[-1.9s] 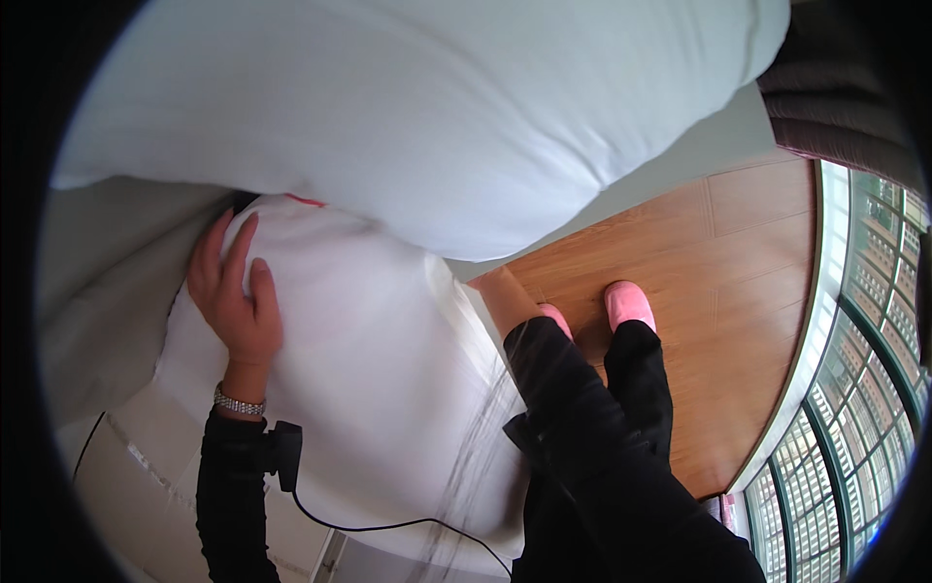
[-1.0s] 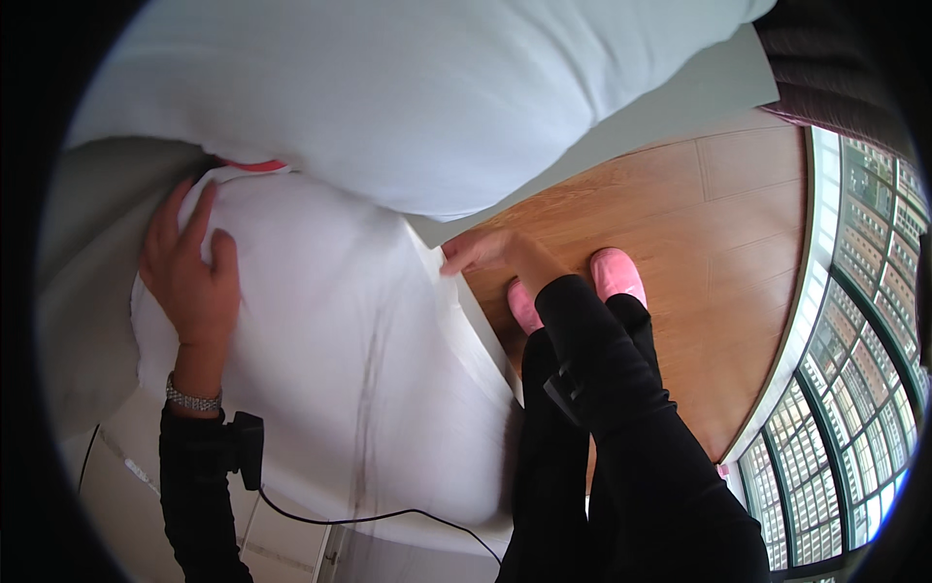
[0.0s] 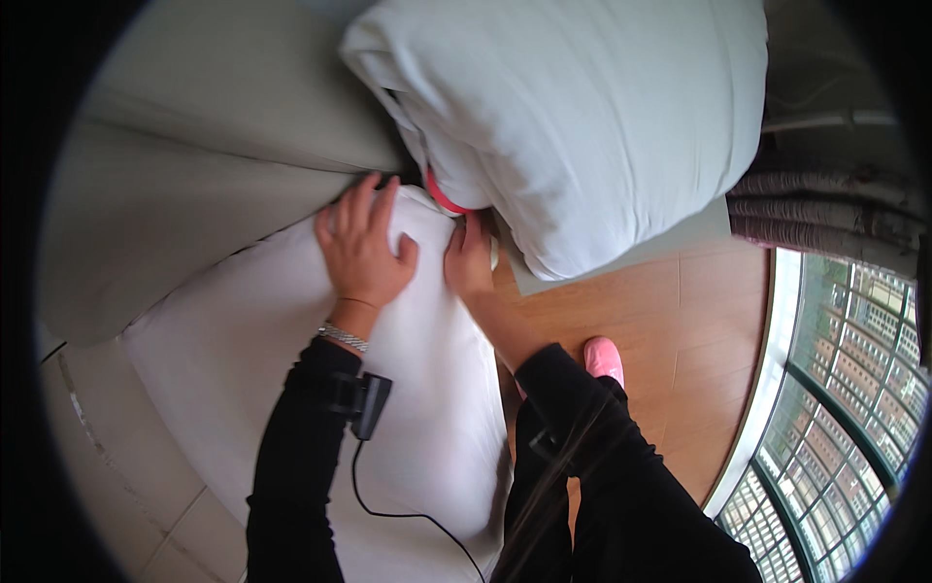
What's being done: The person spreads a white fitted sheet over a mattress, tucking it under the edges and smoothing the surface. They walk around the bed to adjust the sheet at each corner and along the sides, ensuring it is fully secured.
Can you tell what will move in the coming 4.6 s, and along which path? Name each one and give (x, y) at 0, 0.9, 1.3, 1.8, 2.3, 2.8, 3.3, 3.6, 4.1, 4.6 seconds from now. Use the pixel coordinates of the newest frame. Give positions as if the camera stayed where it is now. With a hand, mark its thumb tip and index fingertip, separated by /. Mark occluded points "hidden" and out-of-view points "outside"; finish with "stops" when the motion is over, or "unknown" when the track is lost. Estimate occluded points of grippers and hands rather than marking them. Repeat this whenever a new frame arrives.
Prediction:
white bed sheet: (335, 379) (232, 432) (239, 435) (260, 450) (241, 441) (251, 438) (255, 440) (281, 440) (334, 428) (334, 428)
left hand: (399, 235)/(393, 181) (317, 279)/(297, 245) (275, 260)/(254, 252) (294, 241)/(277, 226) (277, 285)/(259, 255) (333, 278)/(300, 237) (426, 213)/(406, 176) (502, 226)/(478, 189) (496, 449)/(472, 430) (677, 578)/(667, 582)
right hand: (453, 237)/(467, 216) (436, 246)/(442, 237) (295, 267)/(280, 239) (311, 236)/(314, 198) (350, 262)/(322, 203) (392, 261)/(377, 203) (284, 302)/(260, 282) (273, 259)/(258, 225) (537, 149)/(538, 127) (322, 410)/(339, 401)

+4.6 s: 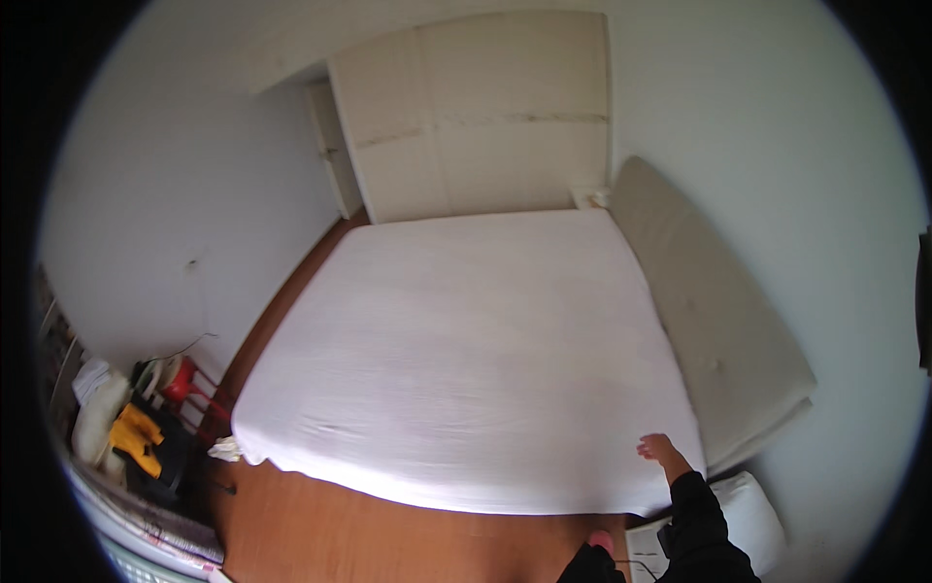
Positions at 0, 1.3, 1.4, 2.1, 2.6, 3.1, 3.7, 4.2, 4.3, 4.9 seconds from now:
left hand: outside (164, 561)/(163, 559) (144, 525)/(143, 521) (141, 387)/(143, 385) (183, 325)/(185, 323) (211, 283)/(214, 282) (275, 213)/(278, 211) (320, 187)/(322, 188) (334, 179)/(337, 179) (403, 161)/(407, 163)
right hand: (641, 438)/(637, 444) (235, 378)/(235, 381) (238, 377)/(238, 380) (217, 326)/(218, 329) (264, 311)/(266, 312) (289, 248)/(290, 249) (331, 224)/(333, 224) (365, 207)/(366, 208) (366, 212)/(368, 213) (398, 209)/(402, 210)

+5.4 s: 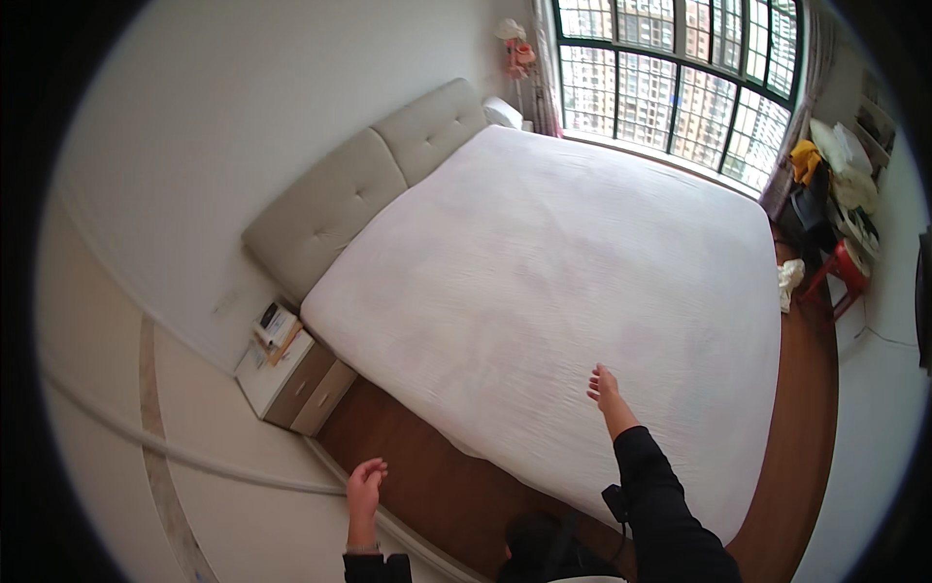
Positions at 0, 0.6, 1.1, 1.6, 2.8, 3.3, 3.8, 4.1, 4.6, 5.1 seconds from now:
white bed sheet: (561, 299) (561, 299) (511, 314) (519, 304) (515, 296) (518, 306) (509, 300) (510, 295) (535, 285) (564, 266)
left hand: (377, 472)/(380, 462) (344, 369)/(347, 365) (425, 268)/(429, 257) (372, 264)/(370, 254) (405, 253)/(406, 240) (401, 246)/(395, 231) (371, 269)/(365, 261) (369, 269)/(374, 269) (383, 288)/(392, 278) (397, 290)/(406, 282)
right hand: (596, 361)/(590, 369) (622, 318)/(637, 322) (392, 318)/(394, 313) (441, 271)/(446, 262) (462, 209)/(468, 205) (456, 243)/(467, 239) (398, 280)/(408, 267) (371, 301)/(371, 301) (415, 219)/(423, 210) (441, 207)/(445, 204)

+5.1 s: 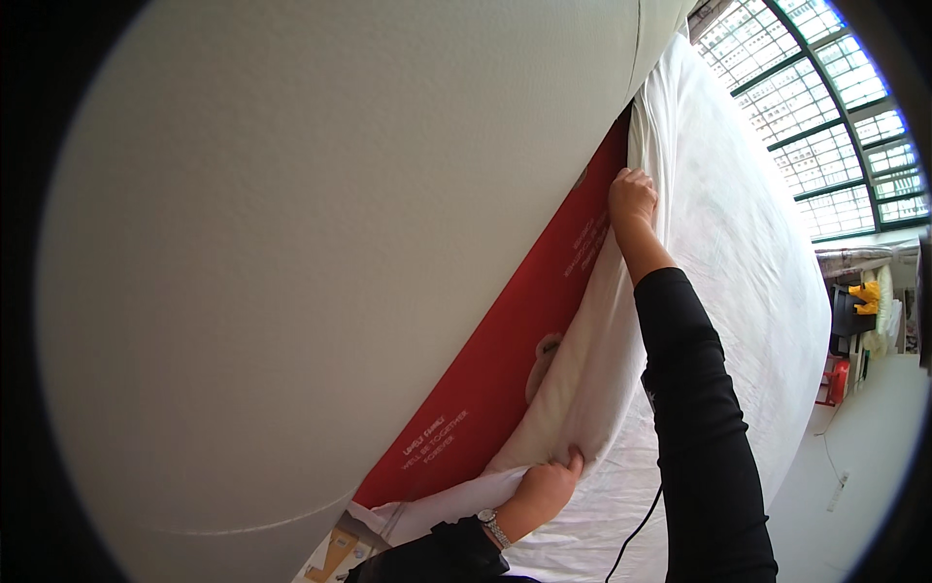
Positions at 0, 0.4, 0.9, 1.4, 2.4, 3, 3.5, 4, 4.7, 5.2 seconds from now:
white bed sheet: (699, 321) (695, 322) (685, 318) (699, 318) (676, 349) (620, 353) (576, 368) (558, 395) (548, 382) (596, 384)
cream mattress pad: (571, 382) (571, 380) (568, 376) (554, 416) hidden hidden hidden hidden hidden hidden
left hand: (561, 478)/(572, 447) (566, 476)/(576, 449) (571, 475)/(578, 451) (571, 477)/(578, 453) (420, 543)/(405, 503) (335, 494)/(307, 468) (316, 491)/(304, 468) (295, 469)/(285, 446) (279, 461)/(280, 445) (435, 346)/(441, 309)
right hand: (622, 182)/(634, 181) (625, 189)/(631, 190) (634, 193)/(657, 208) (602, 206)/(606, 207) (479, 417)/(494, 389) (403, 417)/(385, 402) (443, 290)/(470, 261) (322, 430)/(337, 400) (334, 509)/(320, 494) (523, 310)/(538, 293)

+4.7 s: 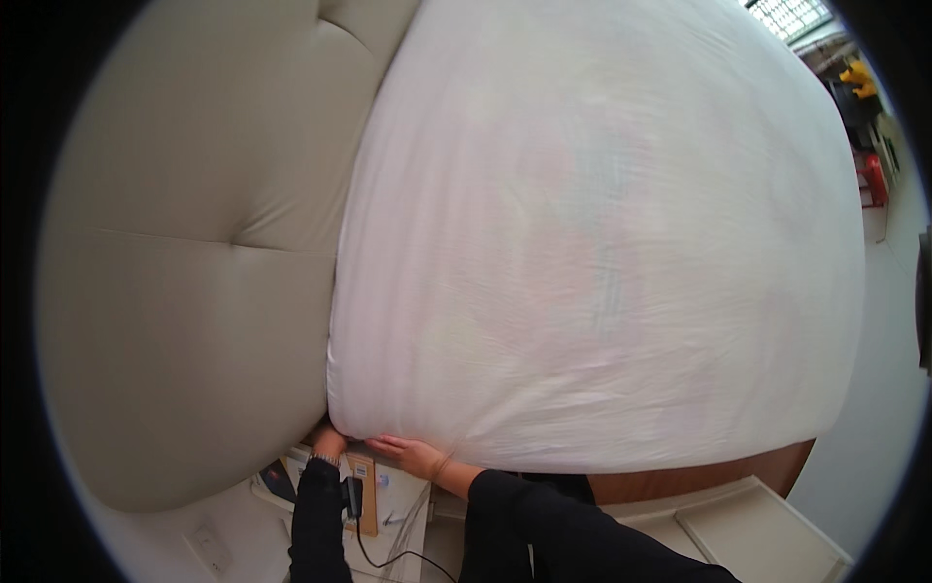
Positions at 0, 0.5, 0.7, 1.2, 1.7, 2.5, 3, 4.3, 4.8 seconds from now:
white bed sheet: (582, 233) (609, 172) (623, 166) (600, 89) (632, 116) (627, 166) (625, 209) (715, 242) (789, 284)
left hand: (343, 437)/(340, 420) (418, 206)/(406, 166) (438, 208)/(405, 169) (466, 243)/(428, 207) (440, 238)/(405, 204) (415, 335)/(380, 302) (387, 386)/(359, 356) (399, 437)/(367, 402) (637, 431)/(657, 399)
right hand: (400, 459)/(381, 447) (487, 127)/(495, 108) (506, 82)/(518, 64) (477, 22)/(459, 26) (444, 56)/(430, 58) (404, 127)/(396, 129) (341, 325)/(354, 312) (664, 429)/(690, 423) (740, 369)/(758, 360)

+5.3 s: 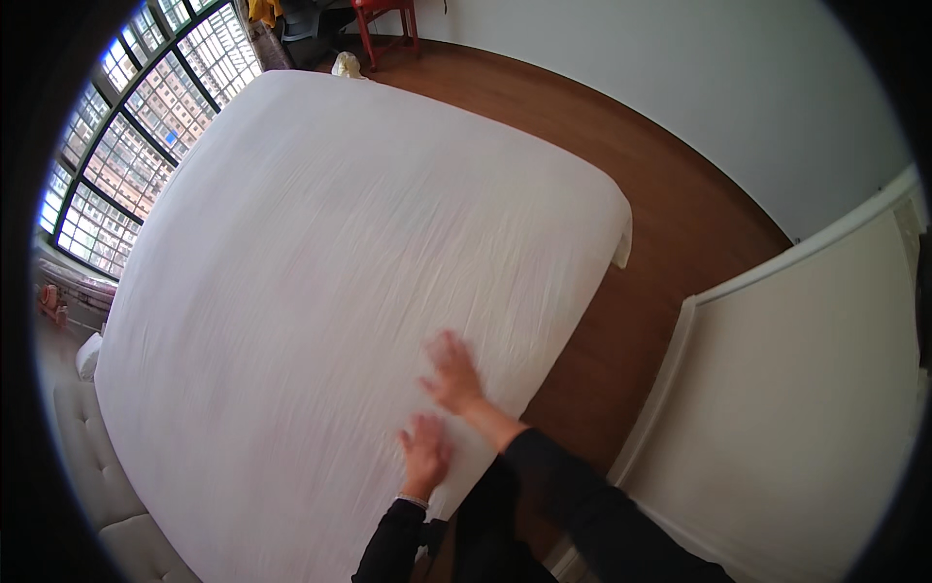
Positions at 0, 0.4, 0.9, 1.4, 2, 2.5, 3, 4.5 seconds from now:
white bed sheet: (349, 299) (401, 232) (363, 179) (281, 316) (281, 316) (281, 316) (281, 316) (270, 340)
left hand: (452, 455)/(442, 432) (472, 479)/(479, 453) (647, 234)/(619, 227) (570, 115)/(563, 124) (499, 92)/(502, 92) (431, 93)/(432, 93) (348, 64)/(346, 73) (195, 170)/(192, 180)
right hand: (422, 382)/(431, 343) (564, 219)/(576, 194) (663, 223)/(655, 210) (688, 81)/(689, 85) (573, 7)/(573, 11) outside/(435, 0) (334, 7)/(332, 12) (175, 183)/(164, 196)

